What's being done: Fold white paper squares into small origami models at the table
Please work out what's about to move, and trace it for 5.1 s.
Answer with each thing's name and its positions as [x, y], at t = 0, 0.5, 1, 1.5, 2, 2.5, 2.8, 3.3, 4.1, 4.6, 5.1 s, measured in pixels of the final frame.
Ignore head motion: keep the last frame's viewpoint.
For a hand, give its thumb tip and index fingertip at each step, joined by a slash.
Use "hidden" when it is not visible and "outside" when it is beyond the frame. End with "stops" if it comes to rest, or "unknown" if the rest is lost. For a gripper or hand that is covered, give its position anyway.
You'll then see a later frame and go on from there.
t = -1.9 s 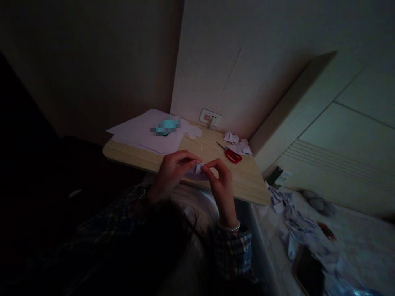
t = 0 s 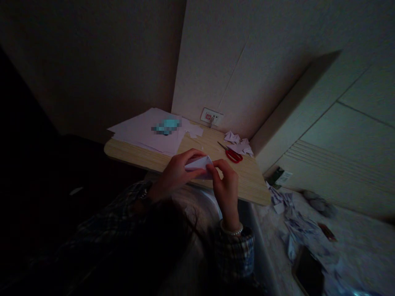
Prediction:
folded white origami paper: [200, 168] [207, 168] [204, 172] [203, 174] [201, 171] [201, 171] [201, 171] [197, 171] [198, 170] [198, 172] [196, 176]
left hand: [205, 170]/[205, 157] [201, 165]/[201, 152] [200, 165]/[204, 163] [201, 171]/[198, 172] [205, 160]/[196, 161] [206, 161]/[197, 161] [206, 161]/[199, 156] [205, 166]/[204, 157] [204, 171]/[202, 148] [204, 167]/[202, 153] [203, 165]/[202, 154]
right hand: [209, 165]/[206, 171] [219, 162]/[217, 167] [214, 164]/[213, 169] [209, 165]/[209, 170] [210, 164]/[210, 169] [209, 164]/[209, 169] [210, 164]/[209, 170] [208, 165]/[207, 168] [211, 165]/[211, 171] stops

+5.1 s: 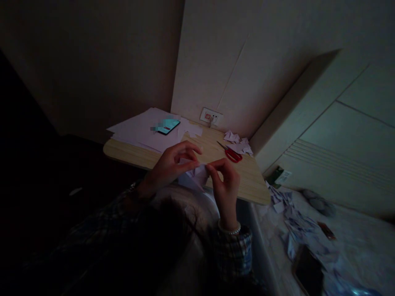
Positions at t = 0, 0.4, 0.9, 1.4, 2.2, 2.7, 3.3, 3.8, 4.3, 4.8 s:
folded white origami paper: [195, 175] [199, 167] [199, 165] [198, 166] [194, 169] [194, 170] [196, 167] [197, 167] [200, 166] [192, 155]
left hand: [202, 164]/[201, 153] [203, 171]/[199, 143] [203, 168]/[199, 146] [205, 169]/[202, 147] [201, 160]/[197, 143] [201, 161]/[199, 145] [203, 167]/[202, 147] [203, 167]/[202, 154] [205, 168]/[201, 160] [196, 155]/[186, 152]
right hand: [209, 165]/[209, 171] [217, 162]/[217, 169] [215, 162]/[215, 169] [216, 163]/[214, 169] [209, 164]/[208, 170] [209, 163]/[207, 171] [212, 161]/[211, 167] [211, 162]/[206, 169] [215, 160]/[212, 159] [205, 163]/[208, 161]

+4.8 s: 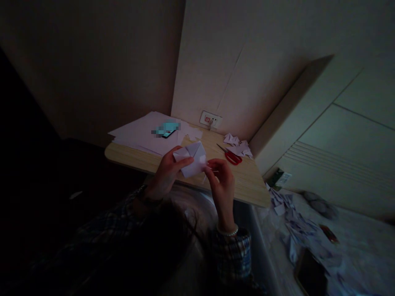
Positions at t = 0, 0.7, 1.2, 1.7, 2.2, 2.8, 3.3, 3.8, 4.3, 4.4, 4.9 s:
folded white origami paper: [192, 159] [193, 159] [199, 167] [194, 165] [195, 162] [195, 170] [195, 174] [196, 174] [196, 175] [196, 175] [195, 182]
left hand: [196, 159]/[186, 156] [196, 160]/[187, 151] [202, 171]/[197, 157] [200, 166]/[199, 161] [202, 166]/[199, 162] [198, 170]/[198, 161] [200, 174]/[196, 164] [201, 174]/[197, 164] [201, 174]/[196, 165] [201, 173]/[197, 165] [201, 179]/[199, 167]
right hand: [205, 167]/[208, 164] [204, 169]/[206, 161] [213, 171]/[207, 171] [213, 170]/[203, 170] [209, 167]/[210, 166] [211, 167]/[210, 164] [212, 166]/[216, 164] [211, 166]/[211, 168] [211, 166]/[212, 169] [212, 166]/[212, 169] [208, 168]/[209, 171]

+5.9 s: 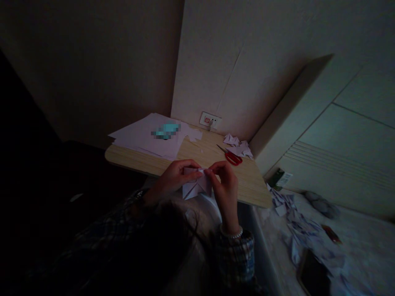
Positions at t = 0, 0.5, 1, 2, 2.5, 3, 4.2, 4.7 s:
folded white origami paper: [196, 183] [196, 183] [197, 184] [195, 183] [194, 184] [194, 184] [196, 182] [196, 172]
left hand: [203, 175]/[202, 172] [203, 174]/[201, 173] [203, 176]/[199, 173] [198, 168]/[194, 173] [199, 180]/[196, 174] [203, 174]/[198, 175] [201, 169]/[198, 171] [199, 170]/[195, 161]
right hand: [206, 169]/[211, 171] [206, 169]/[208, 174] [206, 171]/[207, 175] [204, 168]/[206, 172] [202, 169]/[204, 174] [201, 170]/[202, 174] [208, 167]/[208, 174] [214, 165]/[211, 167]

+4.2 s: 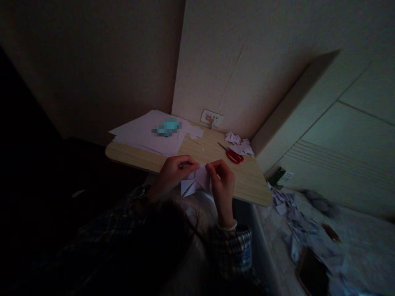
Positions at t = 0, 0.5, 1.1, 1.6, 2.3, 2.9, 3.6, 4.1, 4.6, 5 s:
folded white origami paper: [196, 179] [195, 170] [193, 165] [198, 173] [196, 176] [196, 179] [194, 179] [196, 178] [203, 170] [203, 169]
left hand: [201, 166]/[197, 169] [199, 167]/[195, 158] [196, 161]/[189, 155] [202, 173]/[193, 163] [202, 173]/[199, 165] [203, 167]/[197, 173] [202, 170]/[196, 170] [198, 166]/[196, 171] [199, 163]/[193, 166] [202, 170]/[198, 168]
right hand: [208, 165]/[208, 171] [214, 162]/[211, 164] [203, 168]/[203, 170] [209, 165]/[211, 170] [207, 164]/[209, 167] [205, 166]/[209, 169] [202, 167]/[204, 171] [198, 171]/[200, 174] [199, 170]/[206, 169] [201, 169]/[204, 168]

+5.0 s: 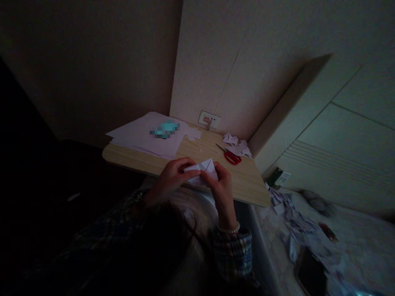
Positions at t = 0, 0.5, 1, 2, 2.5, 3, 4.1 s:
folded white origami paper: [202, 171] [199, 170] [197, 169] [197, 172] [195, 169] [205, 169] [194, 165]
left hand: [201, 172]/[197, 170] [201, 171]/[196, 168] [199, 169]/[194, 166] [201, 173]/[196, 166] [198, 170]/[193, 161] [206, 186]/[210, 166] [200, 167]/[196, 163]
right hand: [200, 171]/[203, 170] [199, 172]/[202, 172] [207, 166]/[207, 172] [206, 167]/[205, 174] [206, 168]/[204, 168] [218, 164]/[217, 165] [210, 165]/[210, 167]

